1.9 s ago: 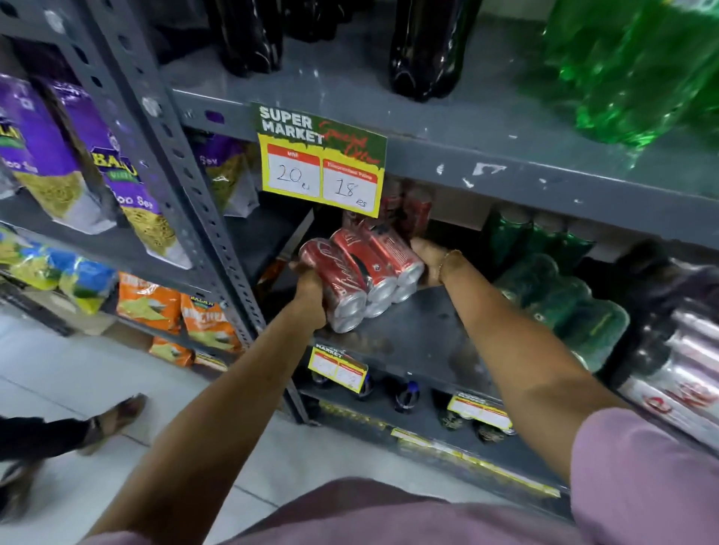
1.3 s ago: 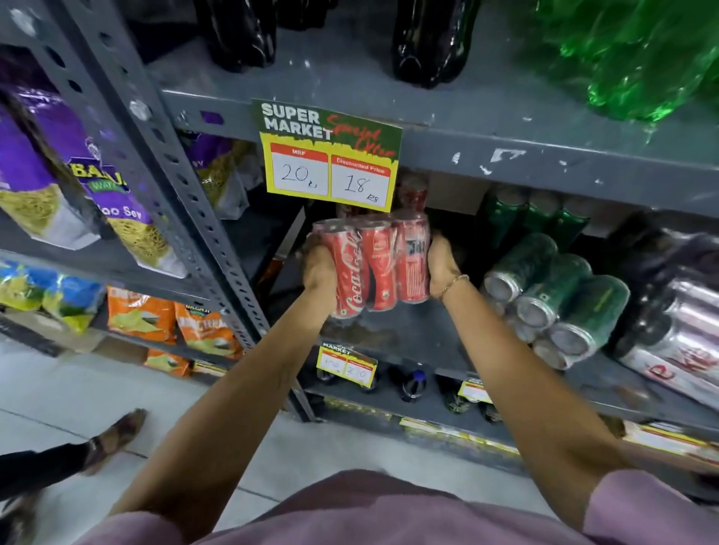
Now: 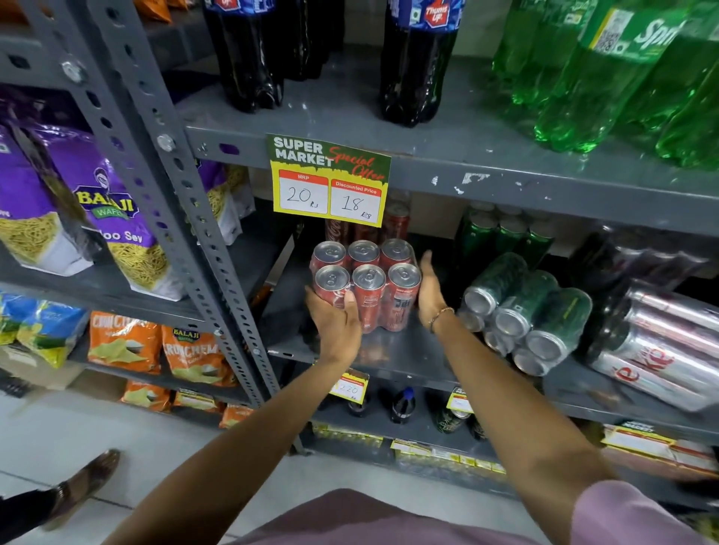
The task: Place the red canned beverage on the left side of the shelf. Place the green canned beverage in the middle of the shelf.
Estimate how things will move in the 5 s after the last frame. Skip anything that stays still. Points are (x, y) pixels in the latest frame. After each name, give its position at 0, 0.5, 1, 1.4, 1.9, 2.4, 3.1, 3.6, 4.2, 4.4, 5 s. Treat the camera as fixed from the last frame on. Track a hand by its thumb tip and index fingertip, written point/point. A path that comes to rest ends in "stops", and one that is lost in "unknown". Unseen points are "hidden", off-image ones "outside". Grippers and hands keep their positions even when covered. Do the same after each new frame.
red Coca-Cola can six-pack: (365, 284) (363, 283) (364, 287) (363, 285) (359, 285) (350, 285) stops
green Sprite can six-pack: (525, 314) (525, 314) (525, 314) (525, 314) (525, 314) (525, 314) (520, 312) (505, 302) stops
left hand: (352, 290)/(309, 284) (386, 308)/(342, 293) (320, 295)/(307, 284) (312, 283)/(341, 287) (297, 262)/(317, 270) (438, 267)/(448, 258) (505, 269)/(505, 293) (457, 286)/(459, 286) (481, 314)/(458, 298) (495, 322)/(461, 304) (561, 358)/(481, 318)
right hand: (428, 252)/(385, 264) (430, 270)/(391, 278) (386, 317)/(379, 319) (414, 244)/(386, 260) (417, 267)/(388, 269) (578, 324)/(567, 320) (583, 315)/(549, 308) (560, 286)/(535, 284) (562, 277)/(524, 280) (571, 278)/(520, 284) (580, 293)/(532, 293)

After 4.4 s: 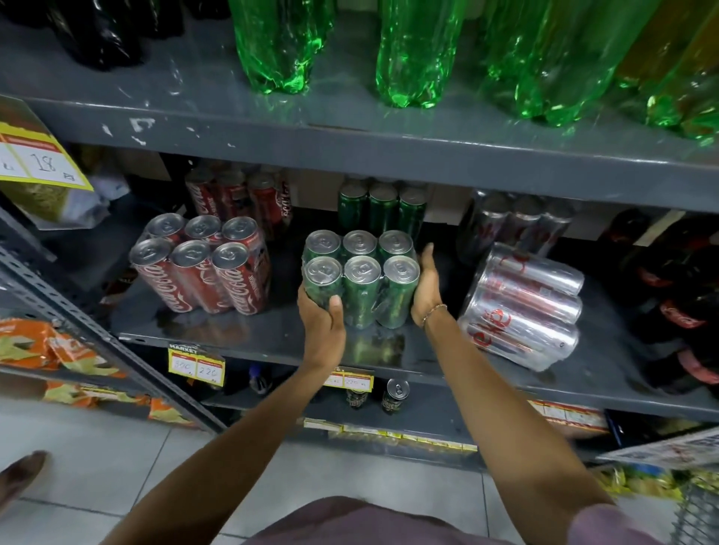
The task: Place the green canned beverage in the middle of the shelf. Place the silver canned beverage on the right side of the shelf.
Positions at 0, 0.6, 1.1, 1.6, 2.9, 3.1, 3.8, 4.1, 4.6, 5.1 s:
silver Diet Coke can six-pack: (522, 306) (522, 306) (522, 306) (522, 306) (514, 308) (512, 317) (527, 309) (534, 299) (535, 302) (528, 299)
left hand: (338, 294)/(313, 278) (397, 326)/(330, 291) (322, 321)/(316, 288) (305, 289)/(292, 280) (480, 339)/(482, 359) (475, 322)/(483, 350) (464, 286)/(490, 298) (478, 275)/(502, 281) (474, 283)/(491, 276) (496, 303)/(472, 286)
right hand: (424, 244)/(386, 254) (426, 260)/(395, 262) (387, 320)/(375, 319) (402, 234)/(382, 246) (545, 269)/(551, 268) (561, 262)/(566, 271) (572, 264)/(564, 279) (584, 268)/(570, 274) (589, 271)/(569, 277) (602, 273)/(554, 277)

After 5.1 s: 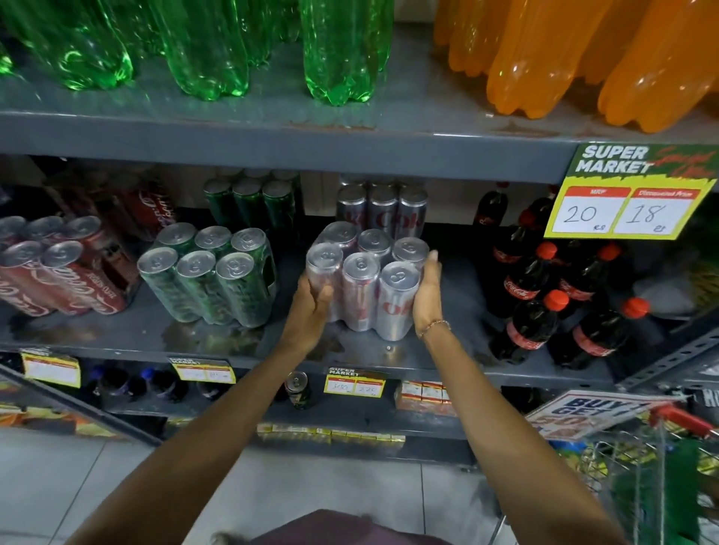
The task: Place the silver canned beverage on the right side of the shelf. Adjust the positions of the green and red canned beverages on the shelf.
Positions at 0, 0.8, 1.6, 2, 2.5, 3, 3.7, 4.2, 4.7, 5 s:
green Sprite can six-pack: (210, 273) (210, 273) (210, 273) (210, 273) (210, 273) (210, 273) (210, 273) (210, 273) (214, 279) (217, 291)
silver Diet Coke can six-pack: (367, 280) (359, 284) (356, 282) (377, 282) (378, 297) (380, 314) stops
left hand: (332, 285)/(320, 272) (331, 322)/(328, 286) (304, 273)/(327, 278) (327, 269)/(351, 274) (323, 283)/(352, 290) (321, 293)/(352, 300) (249, 258)/(268, 248) (136, 246)/(168, 255) (171, 259)/(192, 272) (172, 272)/(193, 287)
right hand: (430, 251)/(405, 258) (371, 330)/(370, 325) (409, 261)/(391, 266) (424, 267)/(415, 271) (430, 281)/(408, 287) (437, 295)/(414, 300) (397, 241)/(381, 261) (282, 256)/(278, 254) (277, 259)/(260, 259) (276, 272)/(258, 273)

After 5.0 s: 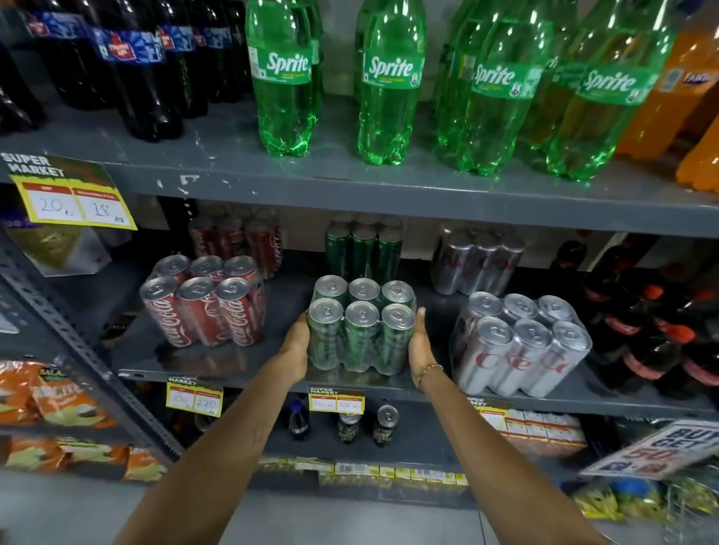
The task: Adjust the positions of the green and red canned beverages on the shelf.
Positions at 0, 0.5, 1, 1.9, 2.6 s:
red Coca-Cola can six-pack: (206, 301) (206, 301) (206, 301) (217, 304) (205, 324)
left hand: (318, 307)/(337, 320) (306, 314)/(334, 330) (243, 284)/(254, 279) (146, 289)/(180, 298) (128, 306)/(161, 317)
right hand: (419, 307)/(389, 309) (422, 317)/(391, 321) (340, 280)/(330, 269) (252, 296)/(229, 303) (246, 314)/(217, 322)

